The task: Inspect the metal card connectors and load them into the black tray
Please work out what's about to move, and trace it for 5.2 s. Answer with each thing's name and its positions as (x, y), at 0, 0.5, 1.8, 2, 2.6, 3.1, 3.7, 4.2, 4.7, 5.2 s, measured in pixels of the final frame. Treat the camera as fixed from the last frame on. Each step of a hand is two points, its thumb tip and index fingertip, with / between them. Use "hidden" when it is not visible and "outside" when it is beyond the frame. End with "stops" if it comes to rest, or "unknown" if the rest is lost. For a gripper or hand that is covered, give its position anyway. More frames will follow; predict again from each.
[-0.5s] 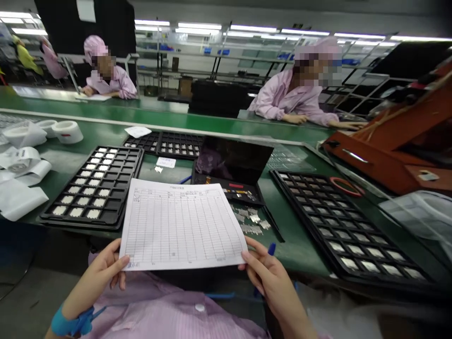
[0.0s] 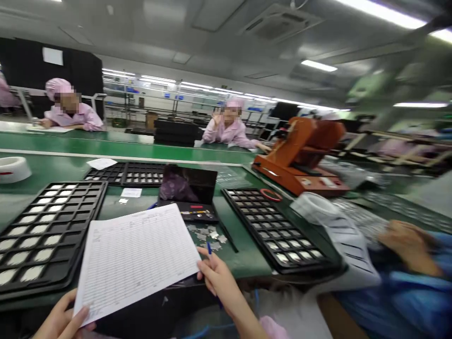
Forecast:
white printed form sheets: (138, 256) (136, 254) (139, 246) (136, 245) stops
clear and blue ballpoint pen: (214, 273) (213, 279) (219, 290) (199, 306) (181, 321) (177, 315) (178, 320) (179, 317) (195, 295) (173, 306)
blue pen cap: (209, 249) (211, 271) (172, 309) (164, 316) (144, 328) (143, 322) (146, 320) (146, 319) (162, 284) (137, 310)
left hand: (90, 298)/(87, 281) (116, 313)/(111, 286) (125, 306)/(122, 284) (158, 333)/(160, 314) (152, 335)/outside (151, 333)/(140, 337) (138, 322)/(151, 303) (144, 321)/(146, 322) (69, 274)/(63, 264) (135, 308)/(134, 287)
right hand: (197, 257)/(193, 248) (198, 267)/(192, 268) (202, 276)/(191, 276) (188, 283)/(171, 307) (149, 305)/(152, 331) (150, 299)/(148, 323) (151, 304)/(149, 318) (155, 299)/(150, 317) (177, 274)/(173, 286) (156, 293)/(156, 305)

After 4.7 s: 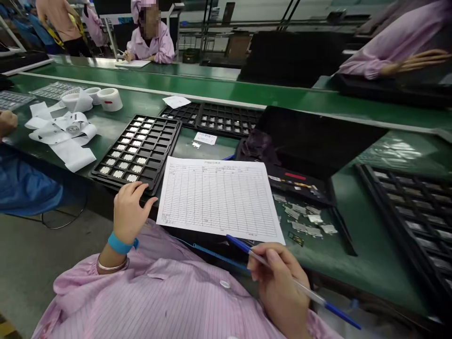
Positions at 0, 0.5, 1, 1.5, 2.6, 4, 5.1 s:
clear and blue ballpoint pen: (290, 281) (254, 273) (279, 274) (267, 231) (261, 229) (259, 236) (257, 236)
blue pen cap: (239, 244) (210, 251) (201, 245) (212, 248) hidden hidden hidden
left hand: (153, 195)/(149, 187) (209, 249)/(208, 231) (202, 248)/(199, 248) (213, 249)/(206, 245) (214, 247)/(207, 244) stops
right hand: (264, 246)/(254, 253) (233, 249)/(229, 257) (256, 247)/(246, 251) (234, 201)/(231, 217) (220, 206)/(230, 224) (220, 210)/(232, 230) (223, 212)/(234, 232)

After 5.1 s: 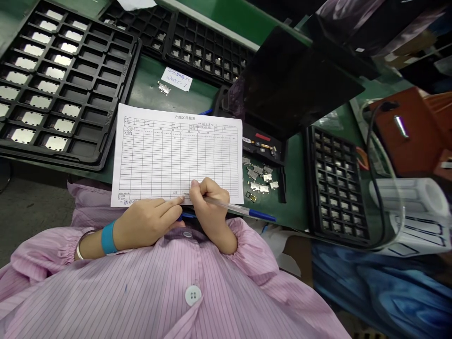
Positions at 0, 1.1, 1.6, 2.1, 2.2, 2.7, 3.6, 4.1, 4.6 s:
white printed form sheets: (179, 156) (186, 159) (187, 160) (184, 161) (182, 157) (181, 156) (180, 156) (181, 157) (188, 165)
clear and blue ballpoint pen: (230, 206) (241, 223) (254, 231) (290, 279) (279, 253) (235, 196) (231, 199) (252, 207) (307, 258)
blue pen cap: hidden hidden hidden (142, 198) hidden hidden hidden hidden (120, 212)
left hand: (183, 220)/(176, 215) (163, 203)/(157, 187) (160, 201)/(161, 195) (155, 187)/(155, 188) (149, 183)/(146, 185) (147, 180)/(142, 184) (148, 180)/(142, 184) (145, 180)/(139, 185) (127, 195)/(127, 207)
right hand: (194, 181)/(205, 203) (228, 210)/(231, 191) (236, 211)/(245, 193) (261, 227)/(243, 204) (235, 207)/(232, 212) (192, 177)/(205, 197) (194, 179)/(203, 199) (217, 178)/(218, 198) (279, 215)/(260, 221)

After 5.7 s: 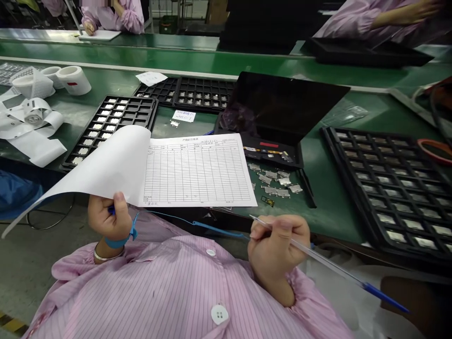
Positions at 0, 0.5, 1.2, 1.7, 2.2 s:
clear and blue ballpoint pen: (321, 260) (313, 256) (344, 274) (268, 257) (254, 248)
blue pen cap: (112, 209) (113, 212) (159, 210) (189, 209) (199, 222)
left hand: (119, 194)/(117, 189) (122, 197)/(123, 195) (192, 216)/(201, 196) (190, 210)/(197, 205) (192, 217)/(201, 211)
right hand: (284, 218)/(273, 229) (276, 216)/(264, 226) (378, 281)/(351, 220) (238, 243)/(230, 234) (223, 236)/(224, 232)

